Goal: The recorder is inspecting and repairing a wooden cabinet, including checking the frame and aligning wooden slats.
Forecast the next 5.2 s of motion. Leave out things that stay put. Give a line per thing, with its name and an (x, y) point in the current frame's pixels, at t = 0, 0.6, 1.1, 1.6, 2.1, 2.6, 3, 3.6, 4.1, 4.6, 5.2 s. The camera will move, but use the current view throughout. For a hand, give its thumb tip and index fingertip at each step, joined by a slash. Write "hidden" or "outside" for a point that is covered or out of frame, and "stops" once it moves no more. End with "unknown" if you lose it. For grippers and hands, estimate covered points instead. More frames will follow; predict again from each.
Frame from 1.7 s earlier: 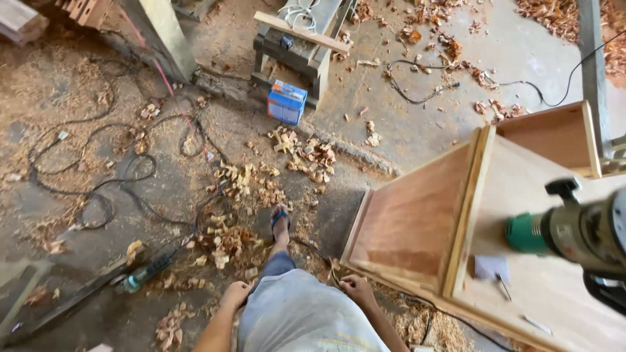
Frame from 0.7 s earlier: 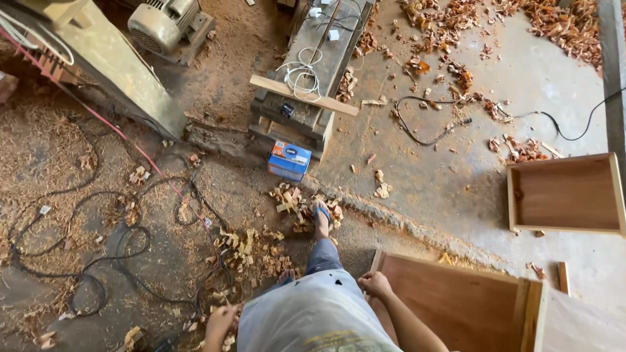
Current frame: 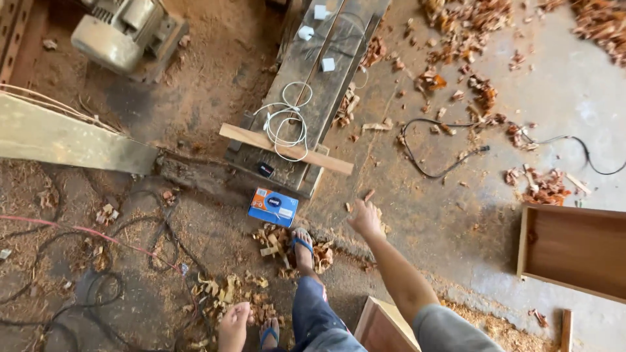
wooden slat: (287, 150) (291, 109) (319, 144) (318, 211) (320, 246) (253, 315) outside outside outside outside outside
left hand: (247, 307)/(250, 308) (238, 316)/(239, 321) (254, 267)/(254, 268) (303, 225)/(310, 198) (333, 197)/(332, 203) (304, 286)/(299, 287) outside outside outside outside outside
right hand: (348, 220)/(355, 201) (340, 144)/(349, 116) (334, 194)/(335, 191) (336, 284)/(340, 263) (292, 321)/(321, 315) outside outside outside outside outside outside

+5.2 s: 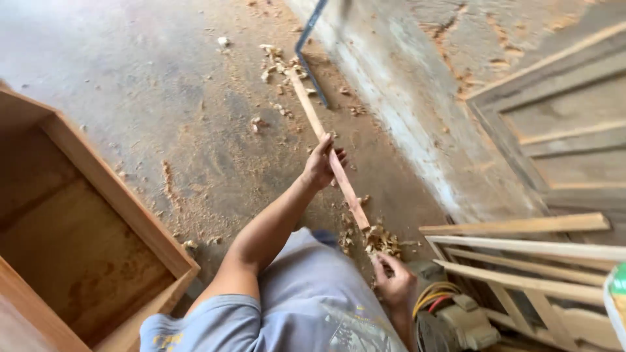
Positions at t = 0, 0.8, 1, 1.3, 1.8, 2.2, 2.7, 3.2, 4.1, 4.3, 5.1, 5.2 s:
wooden slat: (331, 152) outside outside outside outside outside outside outside outside outside outside outside
left hand: (325, 137)/(333, 144) outside outside outside outside outside outside outside outside outside outside outside
right hand: (377, 257)/(381, 250) outside outside outside outside outside outside outside outside outside outside outside

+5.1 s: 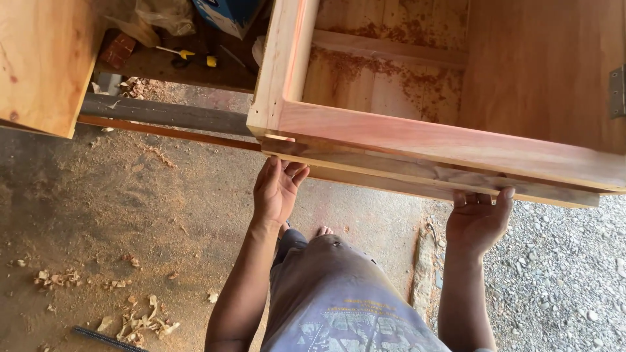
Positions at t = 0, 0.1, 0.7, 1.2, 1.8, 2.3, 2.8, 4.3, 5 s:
wooden slat: (430, 174) (434, 177) (447, 170) (441, 168) (444, 167) (441, 172) (423, 188) (427, 172) (381, 195)
left hand: (274, 160)/(288, 141) (277, 159)/(292, 143) (291, 143)/(303, 136) (288, 133)/(299, 123) (290, 137)/(292, 120) (324, 151)/(327, 136) (323, 159)/(324, 155) (308, 154)/(313, 136) (370, 204)/(366, 180)
right hand: (513, 193)/(499, 176) (520, 194)/(505, 177) (534, 191)/(517, 169) (517, 184)/(503, 168) (505, 181)/(498, 170) (505, 188)/(492, 176) (497, 202)/(482, 192) (503, 198)/(493, 191) (423, 208)/(413, 207)

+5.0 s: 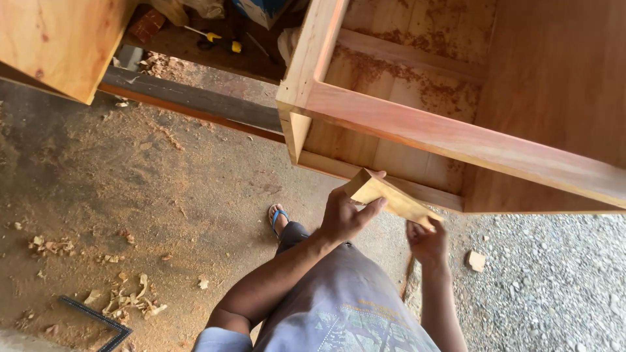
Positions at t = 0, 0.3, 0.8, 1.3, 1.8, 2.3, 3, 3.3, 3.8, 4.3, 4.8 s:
wooden slat: (393, 198) (375, 194) (375, 208) (441, 174) (470, 170) (466, 167) (460, 166) (444, 159) (440, 158) (439, 160) (445, 161)
left hand: (385, 203)/(383, 179) (381, 203)/(379, 178) (333, 178)/(334, 175) (343, 133)/(344, 133) (332, 132)/(337, 113) (342, 135)/(347, 128) (385, 136)/(399, 132) (378, 128)/(392, 133) (380, 133)/(388, 126) (381, 139)/(391, 134) (380, 140)/(376, 154)
right hand: (433, 217)/(423, 215) (409, 223)/(400, 222) (473, 235)/(478, 230) (460, 210)/(470, 198) (508, 192)/(516, 175) (505, 185)/(512, 169) (502, 184)/(501, 169) (469, 200)/(465, 185) (408, 229)/(402, 221) (394, 229)/(389, 221) (393, 231)/(389, 222)

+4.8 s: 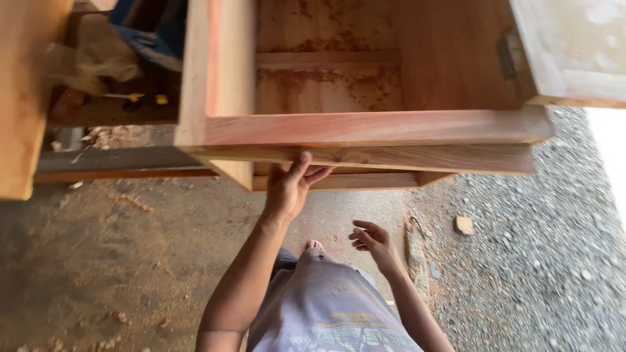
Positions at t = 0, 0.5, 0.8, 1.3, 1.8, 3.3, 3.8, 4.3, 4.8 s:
wooden slat: (364, 157) (356, 188) (354, 186) (343, 194) (299, 244) outside outside outside outside
left hand: (302, 156)/(303, 169) (327, 199)/(330, 174) (320, 200)/(322, 177) (310, 201)/(312, 177) (281, 264)/(292, 242) outside outside outside outside
right hand: (357, 231)/(353, 224) (359, 229)/(354, 222) (355, 230)/(351, 223) (376, 233)/(380, 222) (334, 273)/(334, 240) outside outside (87, 250)/(96, 248) (8, 226)/(20, 226)

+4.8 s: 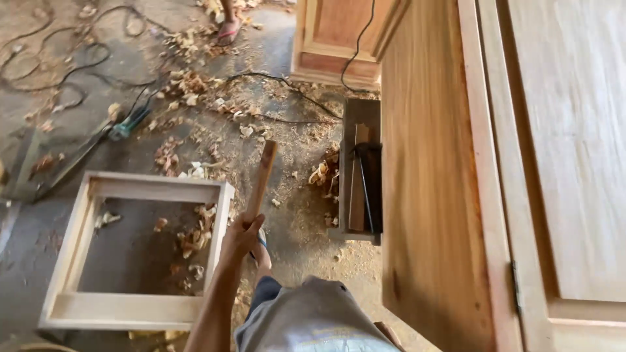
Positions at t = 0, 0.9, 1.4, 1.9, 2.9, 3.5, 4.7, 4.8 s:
wooden slat: (250, 215) (242, 154) (308, 281) outside outside outside outside outside
clear plastic bag of small white parts: (547, 196) (547, 196) (547, 196) (547, 196) (547, 196) (547, 196) (547, 196) (619, 219)
left hand: (263, 217)/(256, 222) (250, 155)/(250, 153) (297, 255)/(318, 258) outside outside outside outside outside
right hand: (368, 311)/(370, 309) (287, 257)/(293, 258) (288, 309)/(290, 310) outside outside outside outside outside/(624, 226)

